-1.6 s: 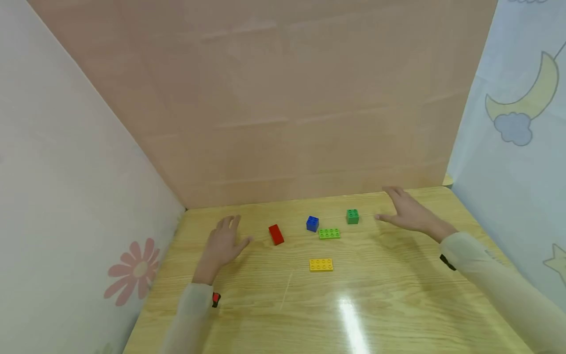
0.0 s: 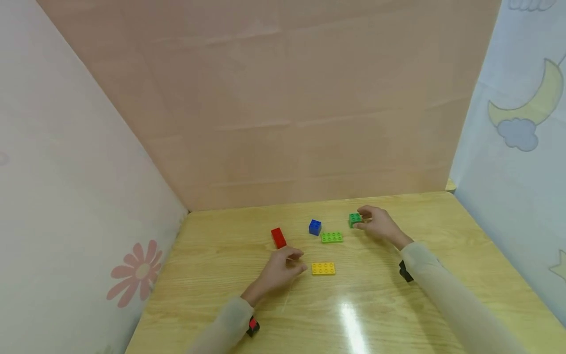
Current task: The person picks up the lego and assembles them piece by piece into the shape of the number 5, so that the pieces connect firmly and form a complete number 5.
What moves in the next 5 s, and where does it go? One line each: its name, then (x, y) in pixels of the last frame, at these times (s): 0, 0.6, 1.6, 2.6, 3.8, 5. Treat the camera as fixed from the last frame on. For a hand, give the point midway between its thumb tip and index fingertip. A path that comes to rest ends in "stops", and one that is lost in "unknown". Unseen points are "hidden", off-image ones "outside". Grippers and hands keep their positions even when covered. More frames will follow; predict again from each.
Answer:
dark green square lego brick: (355, 219) (355, 219) (355, 220) (349, 226) (334, 255) (329, 263)
left hand: (309, 264) (319, 269) (324, 271) stops
right hand: (362, 219) (362, 218) (362, 220) (356, 227) (341, 258) (335, 269)

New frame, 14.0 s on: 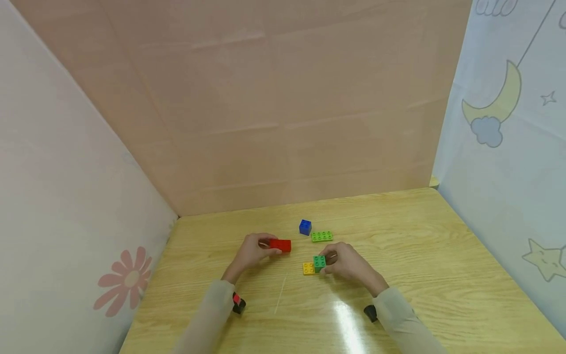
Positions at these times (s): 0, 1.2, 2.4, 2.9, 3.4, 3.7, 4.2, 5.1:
red long lego brick: (280, 246) (297, 250) (313, 259) stops
left hand: (284, 248) (300, 253) (317, 263) stops

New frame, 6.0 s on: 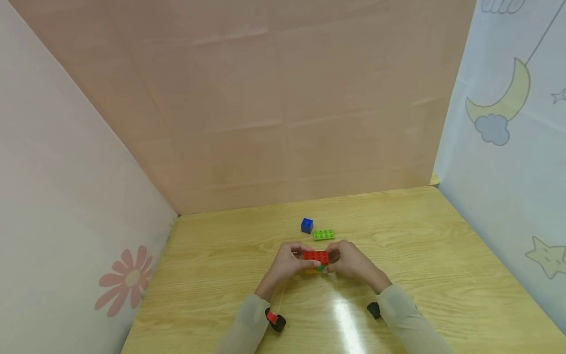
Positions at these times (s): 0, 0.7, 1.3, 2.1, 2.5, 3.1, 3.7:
left hand: (322, 261) (322, 261) (322, 261) (303, 232) (303, 228) (308, 224) (310, 225)

